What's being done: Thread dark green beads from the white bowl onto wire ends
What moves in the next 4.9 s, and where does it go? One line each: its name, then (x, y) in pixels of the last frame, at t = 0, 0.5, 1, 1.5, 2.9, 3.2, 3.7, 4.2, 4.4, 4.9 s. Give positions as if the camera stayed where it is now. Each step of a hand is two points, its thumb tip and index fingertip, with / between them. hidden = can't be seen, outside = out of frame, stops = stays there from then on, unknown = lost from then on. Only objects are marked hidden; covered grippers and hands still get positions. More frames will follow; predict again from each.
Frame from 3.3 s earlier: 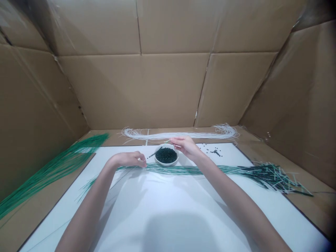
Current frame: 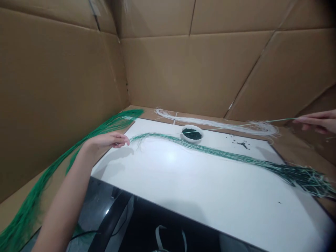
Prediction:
bundle of beaded green and white wires: (215, 152) (215, 152) (215, 152) (207, 148) (205, 152) (203, 148) (198, 147) stops
green and white wire pair: (215, 129) (210, 147) hidden hidden hidden hidden hidden hidden hidden hidden
left hand: (128, 142)/(129, 146) (146, 132)/(143, 132) (160, 135)/(159, 127) (218, 158)/(221, 153) (186, 152)/(183, 150) (158, 141)/(153, 140) (140, 132)/(137, 133) unknown

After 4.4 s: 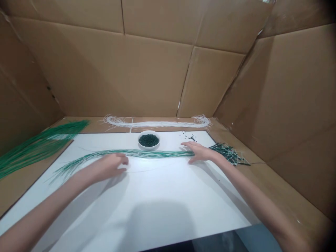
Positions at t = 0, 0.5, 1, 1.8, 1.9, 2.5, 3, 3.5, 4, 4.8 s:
bundle of beaded green and white wires: (159, 154) (158, 154) (157, 157) (156, 156) (156, 156) (158, 157) (152, 151) (155, 154) (151, 154) (150, 157)
left hand: (125, 167)/(126, 165) (158, 166)/(161, 167) (180, 162)/(181, 156) (188, 158)/(186, 156) (191, 156)/(188, 155) (162, 158)/(152, 164) (102, 149)/(93, 158) (134, 159)/(138, 155) (180, 152)/(179, 151) (182, 153)/(174, 155)
right hand: (188, 163)/(180, 146) (189, 155)/(187, 155) (186, 160)/(186, 158) (191, 159)/(189, 158) (191, 157)/(188, 157) (186, 153)/(191, 155) (187, 153)/(187, 154) (187, 153)/(184, 151) (192, 152)/(192, 151) (206, 149)/(203, 148)

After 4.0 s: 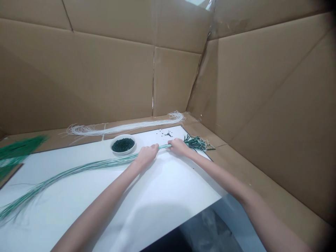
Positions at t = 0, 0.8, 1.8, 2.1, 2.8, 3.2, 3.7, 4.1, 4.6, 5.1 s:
bundle of beaded green and white wires: (129, 159) (127, 162) (129, 163) (126, 170) (124, 171) (123, 172) (123, 172) stops
left hand: (157, 151)/(156, 150) (157, 151)/(151, 155) (153, 162)/(146, 162) (181, 155)/(180, 147) unknown
right hand: (169, 148)/(170, 147) (181, 143)/(179, 143) (181, 143)/(185, 146) (180, 147)/(181, 148) (217, 133)/(213, 136) (209, 132)/(202, 136) (212, 135)/(203, 138) (216, 133)/(209, 136) (204, 145)/(202, 148) (196, 141)/(195, 141)

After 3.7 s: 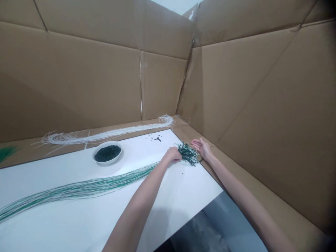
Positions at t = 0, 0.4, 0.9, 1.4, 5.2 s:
left hand: (177, 162)/(179, 161) (181, 157)/(180, 154) (179, 142)/(174, 142) (180, 146)/(178, 147) (183, 154)/(180, 150)
right hand: (200, 137)/(192, 141) (204, 135)/(198, 138) (193, 148)/(191, 151) (185, 145)/(184, 145) (183, 184)/(176, 175)

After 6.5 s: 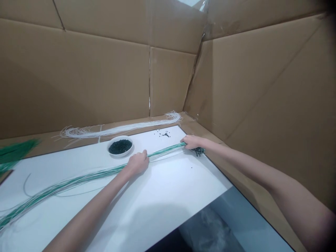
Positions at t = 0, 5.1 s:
bundle of beaded green and white wires: (118, 169) (132, 171)
left hand: (146, 157)/(145, 158) (88, 126)/(88, 128)
right hand: (188, 146)/(183, 145) (123, 135)/(124, 136)

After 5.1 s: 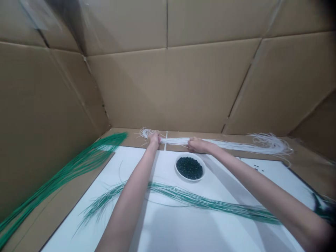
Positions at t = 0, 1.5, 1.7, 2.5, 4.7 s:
green and white wire pair: hidden hidden (154, 138) (153, 132) (208, 135)
left hand: (160, 131)/(159, 131) (113, 145)/(111, 145) unknown
right hand: (190, 149)/(190, 150) (152, 138)/(153, 140) (153, 139)/(153, 141) (152, 133)/(152, 140) (238, 128)/(241, 127)

